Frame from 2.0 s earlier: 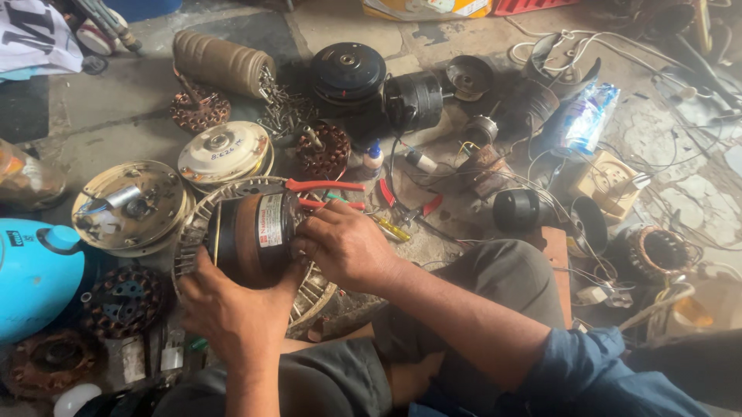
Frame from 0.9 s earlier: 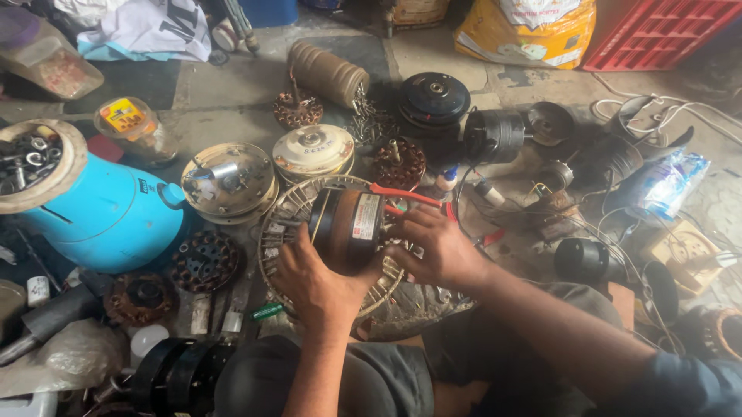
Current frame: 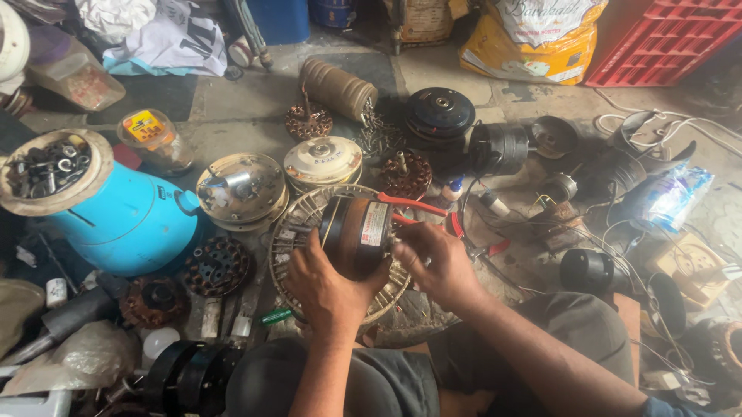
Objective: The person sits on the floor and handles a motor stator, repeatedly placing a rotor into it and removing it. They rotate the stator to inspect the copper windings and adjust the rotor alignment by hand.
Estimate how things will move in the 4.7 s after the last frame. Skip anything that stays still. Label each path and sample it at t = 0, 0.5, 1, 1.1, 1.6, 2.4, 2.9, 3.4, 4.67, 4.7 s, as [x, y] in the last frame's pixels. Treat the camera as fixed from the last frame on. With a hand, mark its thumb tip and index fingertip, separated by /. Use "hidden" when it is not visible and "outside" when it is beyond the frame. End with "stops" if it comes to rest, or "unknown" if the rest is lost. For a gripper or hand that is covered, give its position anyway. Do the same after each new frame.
long thin brass bolt: [332, 220] [331, 221] [325, 225] [310, 239] [298, 238] [288, 234] [282, 231] [285, 229] stops
left hand: [389, 261]/[314, 229] [391, 262]/[314, 227] [337, 245]/[310, 226] [311, 247]/[307, 233] [316, 257]/[321, 245] [334, 272]/[327, 247] [356, 257]/[308, 230] [390, 262]/[313, 225] [391, 269]/[318, 226] [391, 269]/[318, 226]
right hand: [399, 248]/[400, 238] [399, 247]/[401, 233] [403, 252]/[404, 244] [403, 252]/[405, 243] [399, 248]/[403, 238] [433, 315]/[422, 310] [462, 250]/[446, 245] [418, 244]/[409, 235] [406, 246]/[406, 217] [407, 244]/[405, 218]

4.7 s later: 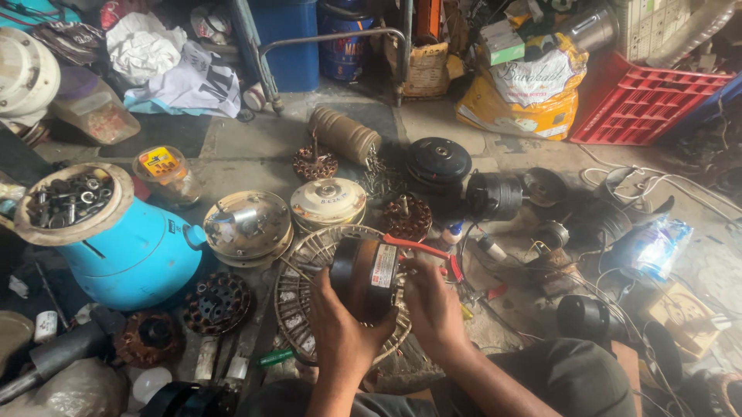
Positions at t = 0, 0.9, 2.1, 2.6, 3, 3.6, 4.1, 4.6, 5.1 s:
right hand: [412, 285]/[410, 259] [414, 283]/[416, 251] [409, 277]/[409, 251] [381, 306]/[406, 248] [382, 305]/[408, 244] [404, 284]/[402, 250] [404, 277]/[401, 255] [392, 284]/[401, 247] [379, 298]/[400, 247]

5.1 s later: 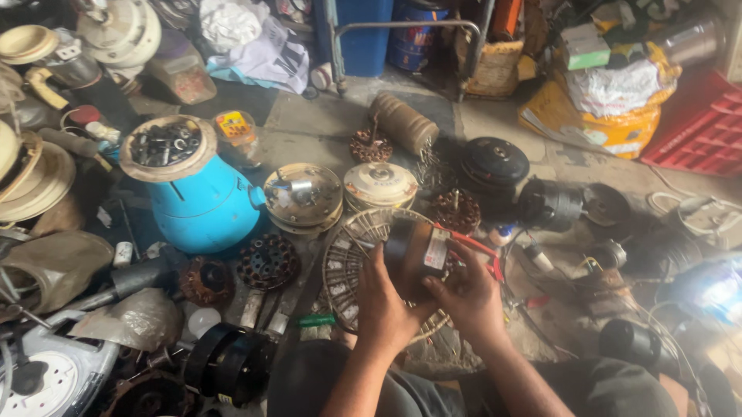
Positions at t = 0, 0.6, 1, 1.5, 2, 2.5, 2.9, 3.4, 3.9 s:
black motor with brown band and label: [416, 258] [418, 256] [417, 258] [418, 260] [417, 263] [418, 262] [416, 257] [416, 257] [401, 279]
left hand: [441, 296]/[379, 240] [443, 294]/[382, 242] [444, 303]/[385, 242] [443, 297]/[387, 243] [442, 296]/[385, 244] [442, 296]/[384, 245] [426, 316]/[427, 298] [455, 297]/[379, 258] [381, 279]/[368, 246]
right hand: [428, 282]/[455, 237] [428, 284]/[456, 233] [449, 263]/[450, 237] [449, 264]/[451, 240] [449, 259]/[451, 241] [448, 267]/[451, 258] [498, 304]/[480, 302] [550, 330]/[532, 327] [537, 349]/[527, 338]

